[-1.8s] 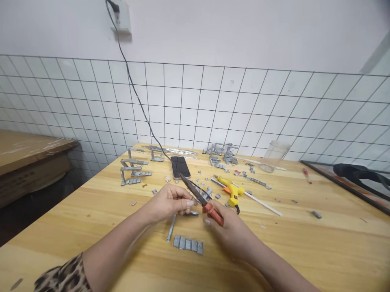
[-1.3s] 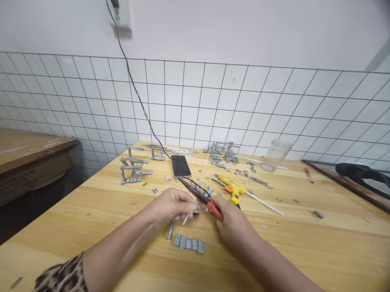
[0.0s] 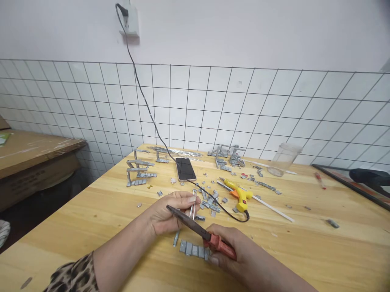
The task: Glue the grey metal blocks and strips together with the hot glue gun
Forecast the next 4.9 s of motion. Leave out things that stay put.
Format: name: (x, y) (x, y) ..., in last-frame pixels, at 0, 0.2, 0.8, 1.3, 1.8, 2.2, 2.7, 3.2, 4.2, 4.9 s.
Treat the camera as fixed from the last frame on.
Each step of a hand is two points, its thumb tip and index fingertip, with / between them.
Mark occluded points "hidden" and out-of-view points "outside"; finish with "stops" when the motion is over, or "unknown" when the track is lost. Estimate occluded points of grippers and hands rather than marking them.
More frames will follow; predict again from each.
red-handled long-nose pliers: (208, 238) (209, 238) (211, 244) (228, 207) (222, 217) (222, 219) (224, 218) (223, 216) (220, 213) (223, 208)
thin silver metal strip: (193, 208) (193, 207) (192, 205) (202, 208) (206, 215) (207, 216) (207, 216) (207, 214) (207, 218) (205, 221)
thin silver metal strip: (195, 204) (196, 201) (194, 191) (201, 194) (204, 200) (205, 202) (205, 200) (205, 199) hidden hidden
left hand: (197, 201)/(200, 205) (198, 200)/(198, 205) (197, 201)/(195, 202) (208, 203)/(207, 204) (210, 207)/(211, 209) (212, 211)/(213, 212) (212, 208)/(210, 209) (211, 210)/(209, 210) (209, 208)/(205, 211) (210, 210)/(208, 214)
right hand: (213, 261)/(218, 257) (213, 261)/(218, 257) (214, 279)/(211, 268) (212, 228)/(216, 214) (210, 235)/(208, 219) (210, 234)/(207, 215) (210, 236)/(210, 217) (209, 234)/(208, 214) (207, 233)/(204, 216) (214, 223)/(210, 211)

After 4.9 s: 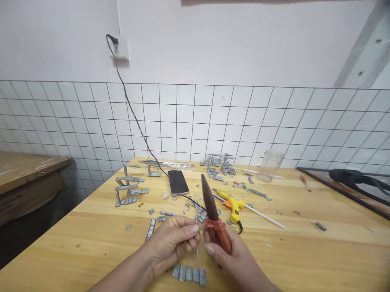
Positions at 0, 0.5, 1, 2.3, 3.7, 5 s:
red-handled long-nose pliers: (214, 223) (219, 219) (225, 209) (234, 230) (222, 249) (221, 246)
thin silver metal strip: (197, 240) (205, 274) (204, 258) (184, 225) (196, 259) (193, 256)
thin silver metal strip: hidden hidden hidden (188, 211) (199, 254) (196, 251)
left hand: (202, 227)/(201, 231) (216, 260)/(213, 271) (210, 245)/(205, 249) (192, 218)/(188, 222) (209, 249)/(204, 252) (204, 248)/(201, 250)
right hand: (206, 241)/(202, 228) (212, 247)/(210, 235) (213, 227)/(212, 219) (237, 242)/(227, 245) (236, 276)/(240, 277) (235, 273)/(229, 266)

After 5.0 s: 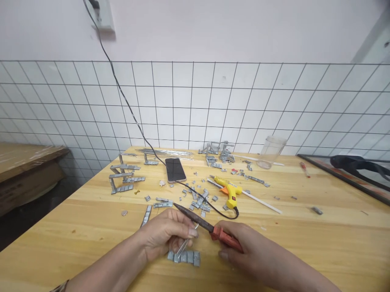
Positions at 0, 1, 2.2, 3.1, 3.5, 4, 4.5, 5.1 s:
red-handled long-nose pliers: (215, 231) (209, 223) (208, 217) (222, 209) (207, 255) (207, 258) (203, 257) (205, 242)
thin silver metal strip: (186, 241) (180, 234) (184, 220) (182, 226) (180, 228) (184, 223) (178, 218) (181, 210)
left hand: (197, 234)/(194, 236) (197, 222)/(190, 224) (199, 221)/(190, 221) (197, 224)/(189, 225) (192, 216)/(186, 221) (184, 216)/(188, 220) (181, 210)/(179, 215) (184, 202)/(182, 199)
right hand: (228, 255)/(222, 249) (213, 229)/(213, 233) (211, 231)/(211, 230) (223, 211)/(224, 216) (212, 268)/(218, 270) (212, 282)/(214, 273) outside/(209, 275) (210, 272)/(207, 260)

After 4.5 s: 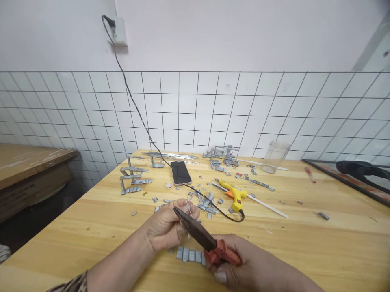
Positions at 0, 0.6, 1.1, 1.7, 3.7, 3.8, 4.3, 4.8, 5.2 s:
red-handled long-nose pliers: (215, 249) (218, 236) (268, 245) (314, 252) (310, 251) stops
thin silver metal strip: (189, 216) (191, 210) (176, 195) (176, 195) (182, 203) (186, 211) (193, 222) (195, 224) (196, 224)
thin silver metal strip: hidden hidden (174, 290) (174, 290) hidden hidden (198, 220) (199, 226) (199, 225)
left hand: (192, 208)/(190, 214) (193, 202)/(191, 199) (178, 186)/(177, 183) (181, 190)/(180, 186) (187, 197)/(186, 194) (191, 201)/(191, 199) (200, 210)/(199, 213) (202, 214)/(197, 216) (202, 216)/(198, 216)
right hand: (214, 286)/(218, 271) (220, 267)/(216, 258) unknown

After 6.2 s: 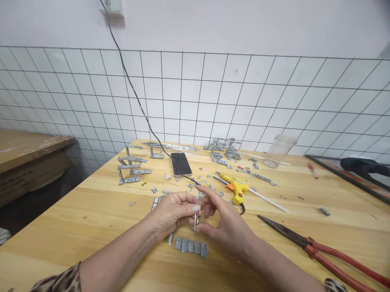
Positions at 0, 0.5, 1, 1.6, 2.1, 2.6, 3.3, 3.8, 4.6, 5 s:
thin silver metal strip: (196, 216) (197, 215) (198, 212) (198, 212) (198, 211) (197, 212) (194, 199) (195, 201) (196, 200) (199, 200)
left hand: (203, 207)/(198, 206) (204, 211)/(201, 210) (204, 211)/(200, 208) (204, 209)/(200, 214) (203, 212)/(200, 215) (202, 209)/(200, 214) (196, 200)/(193, 203) (200, 203)/(197, 205) (204, 202)/(200, 206) (206, 200)/(202, 203)
right hand: (198, 225)/(196, 188) (198, 226)/(195, 197) (197, 229)/(195, 196) (195, 227)/(197, 190) (196, 225)/(198, 195) (192, 220)/(198, 191) (210, 194)/(205, 196) (197, 197)/(197, 197) (192, 193)/(191, 189) (195, 191)/(193, 190)

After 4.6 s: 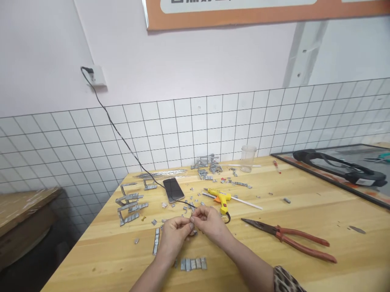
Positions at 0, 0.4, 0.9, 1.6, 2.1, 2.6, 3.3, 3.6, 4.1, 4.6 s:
thin silver metal strip: hidden hidden hidden (195, 219) (195, 218) (194, 218) (202, 209) (200, 212) (199, 212) (196, 215)
right hand: (188, 216)/(187, 213) (190, 214)/(189, 213) (190, 217)/(194, 220) (193, 211)/(196, 217) (195, 209)/(196, 218) (191, 216)/(194, 217) (203, 202)/(207, 212) (201, 205)/(207, 216) (200, 206)/(206, 218) (194, 211)/(202, 224)

